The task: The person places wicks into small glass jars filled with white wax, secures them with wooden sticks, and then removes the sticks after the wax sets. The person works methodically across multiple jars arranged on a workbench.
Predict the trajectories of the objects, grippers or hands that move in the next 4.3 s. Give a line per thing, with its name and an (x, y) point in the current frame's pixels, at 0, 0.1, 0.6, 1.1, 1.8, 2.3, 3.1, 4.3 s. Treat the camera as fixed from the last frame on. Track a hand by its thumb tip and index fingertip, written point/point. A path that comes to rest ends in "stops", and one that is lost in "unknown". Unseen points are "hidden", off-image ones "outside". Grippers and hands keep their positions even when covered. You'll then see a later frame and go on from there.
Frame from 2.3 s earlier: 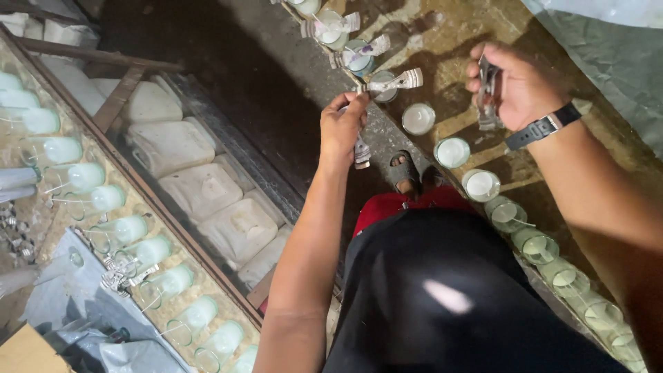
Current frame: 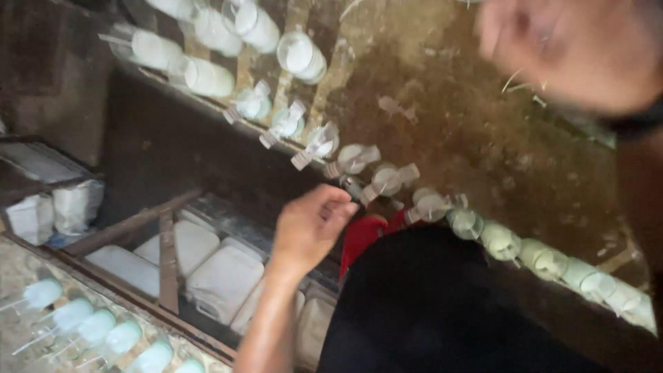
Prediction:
metal wick holder strip: (314, 148) (314, 148) (314, 148) (314, 148) (307, 149) (277, 171) (342, 153) hidden
metal wick holder strip: (391, 182) (391, 182) (406, 188) (292, 204) hidden hidden hidden hidden
metal wick holder strip: (436, 208) (436, 208) (446, 211) (384, 134) hidden hidden hidden hidden
left hand: (353, 207)/(349, 206) (354, 210)/(345, 203) (365, 200)/(366, 204) (257, 181)/(262, 183) (283, 162)/(288, 168) (250, 180)/(254, 186) (310, 139)/(317, 139) (338, 165)/(337, 163)
right hand: (494, 40)/(492, 54) (524, 109)/(466, 128) (459, 197)/(453, 196) (382, 149)/(396, 164) (363, 150)/(362, 152) (359, 151)/(361, 162) (376, 151)/(372, 145) (365, 159)/(365, 150)

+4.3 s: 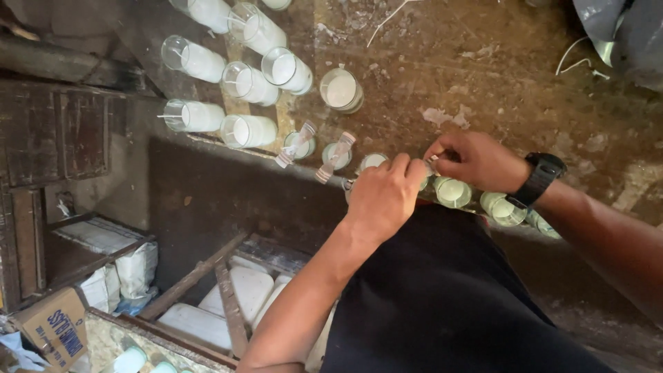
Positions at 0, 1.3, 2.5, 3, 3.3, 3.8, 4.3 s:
metal wick holder strip: (429, 165) (433, 167) (411, 158) (442, 86) hidden hidden hidden
left hand: (413, 178)/(411, 177) (427, 192)/(409, 163) (401, 179)/(395, 154) (410, 101)/(403, 69) outside (271, 169)/(262, 170) (276, 158)/(282, 164)
right hand: (434, 167)/(429, 158) (443, 157)/(433, 161) (414, 171)/(412, 150) (468, 43)/(470, 50) (450, 33)/(457, 38) (363, 139)/(364, 130) (346, 142)/(349, 140)

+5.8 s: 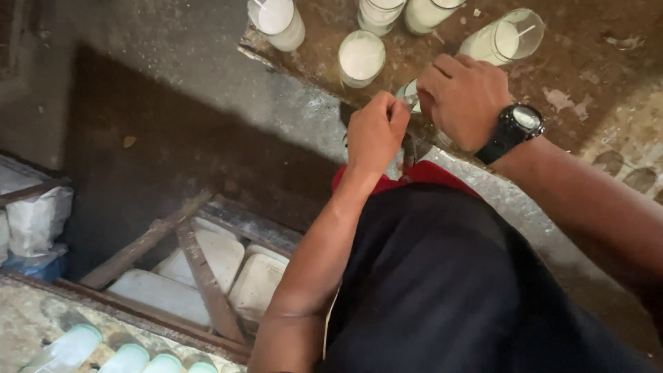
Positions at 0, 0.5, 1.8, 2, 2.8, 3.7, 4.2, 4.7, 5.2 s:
right hand: (428, 90)/(429, 94) (435, 84)/(435, 80) (426, 84)/(435, 92) (427, 88)/(428, 90) stops

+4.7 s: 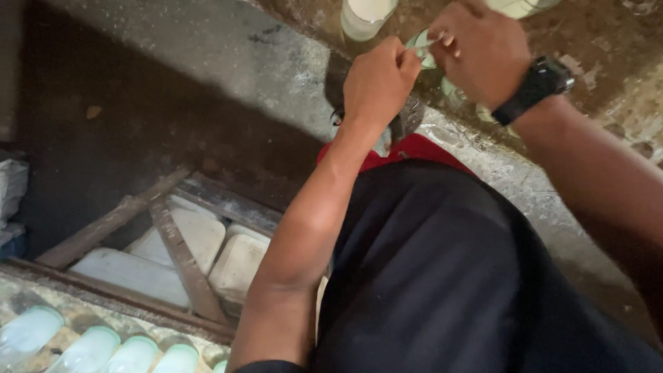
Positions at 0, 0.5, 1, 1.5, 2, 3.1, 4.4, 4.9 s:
metal wick holder strip: (426, 46) (424, 48) (439, 33) outside hidden hidden hidden hidden
metal wick holder strip: hidden hidden hidden (481, 77) (481, 77) (489, 63) hidden hidden
small glass candle jar: (425, 49) (425, 49) (425, 49) (425, 49) (425, 49) (425, 49) (425, 49) (430, 68)
left hand: (411, 54)/(396, 75) (412, 51)/(401, 74) (421, 41)/(405, 70) outside/(467, 2) outside (503, 60)/(505, 66) (455, 69)/(452, 7) (453, 78)/(453, 23)
right hand: (441, 39)/(438, 36) (444, 39)/(440, 39) (475, 11)/(474, 27) outside (622, 61)/(613, 46) (496, 61)/(504, 63) unknown

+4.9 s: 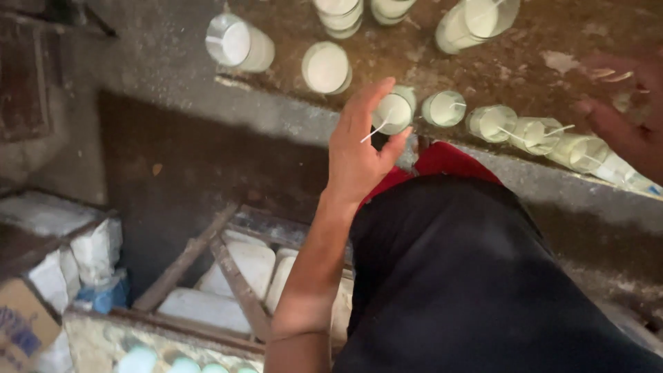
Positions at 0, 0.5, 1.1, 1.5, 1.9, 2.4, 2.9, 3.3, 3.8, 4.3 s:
small glass candle jar: (394, 111) (404, 93) (444, 85) (467, 81) (482, 75) stops
small glass candle jar: (615, 169) (615, 169) hidden hidden hidden outside (632, 107) (605, 121) (622, 117) (622, 117)
left hand: (405, 127)/(389, 86) (404, 107)/(405, 62) (468, 132)/(483, 79) (489, 108)/(498, 62) (513, 129)/(535, 68) (518, 165)/(546, 81) (535, 168)/(544, 88) (515, 166)/(541, 95) (519, 156)/(539, 118) (502, 149)/(526, 127)

